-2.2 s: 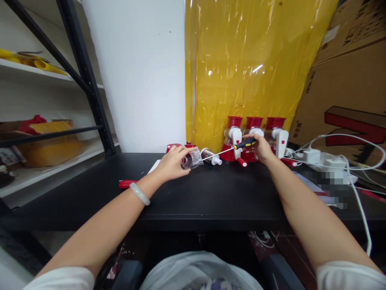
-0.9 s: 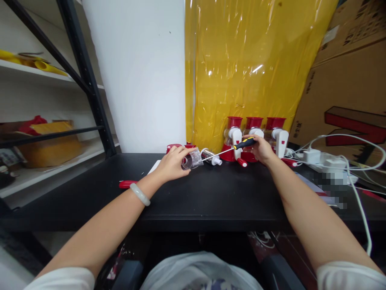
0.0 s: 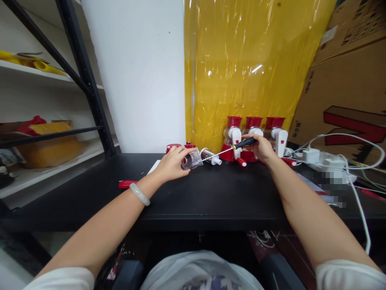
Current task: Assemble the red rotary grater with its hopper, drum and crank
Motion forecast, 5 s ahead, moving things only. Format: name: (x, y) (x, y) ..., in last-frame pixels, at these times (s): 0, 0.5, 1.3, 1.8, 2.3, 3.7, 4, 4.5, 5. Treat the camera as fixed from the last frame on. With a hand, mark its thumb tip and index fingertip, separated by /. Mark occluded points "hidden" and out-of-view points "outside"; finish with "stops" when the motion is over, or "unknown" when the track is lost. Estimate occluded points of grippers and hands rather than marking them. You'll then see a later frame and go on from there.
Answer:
right hand: (253, 133)/(244, 137) (249, 135)/(245, 137) (252, 133)/(246, 138) (254, 132)/(245, 138) (251, 134)/(245, 136) (248, 136)/(244, 138) stops

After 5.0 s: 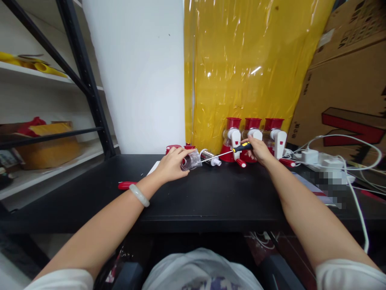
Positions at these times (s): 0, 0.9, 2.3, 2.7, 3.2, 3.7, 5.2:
clear plastic grater hopper: (189, 160) (190, 161) (189, 161) (187, 162) (187, 163) (187, 163) (185, 167)
left hand: (187, 169)/(195, 151) (187, 170)/(195, 151) (187, 169)/(193, 148) (188, 167)/(188, 145) (187, 164)/(189, 148) (187, 165)/(189, 149) (183, 155)/(187, 152)

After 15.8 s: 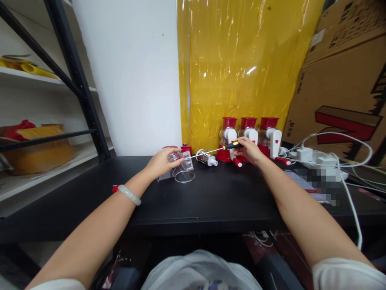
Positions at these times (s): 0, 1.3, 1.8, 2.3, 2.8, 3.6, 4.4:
black and yellow screwdriver: (219, 149) (224, 149) (223, 154) (222, 157) (223, 157) (235, 144) (232, 144)
clear plastic grater hopper: (180, 166) (179, 163) (180, 159) (186, 157) (196, 164) (189, 161) (191, 162)
left hand: (182, 161)/(182, 152) (181, 160)/(181, 149) (182, 160)/(187, 150) (191, 155)/(192, 151) (200, 163)/(202, 156) (190, 156)/(187, 148) (191, 157)/(188, 149)
right hand: (237, 140)/(238, 142) (243, 137)/(244, 143) (240, 140)/(240, 144) (236, 143)/(236, 144) (237, 143)/(236, 145) (263, 131)/(258, 134) (259, 131)/(255, 136)

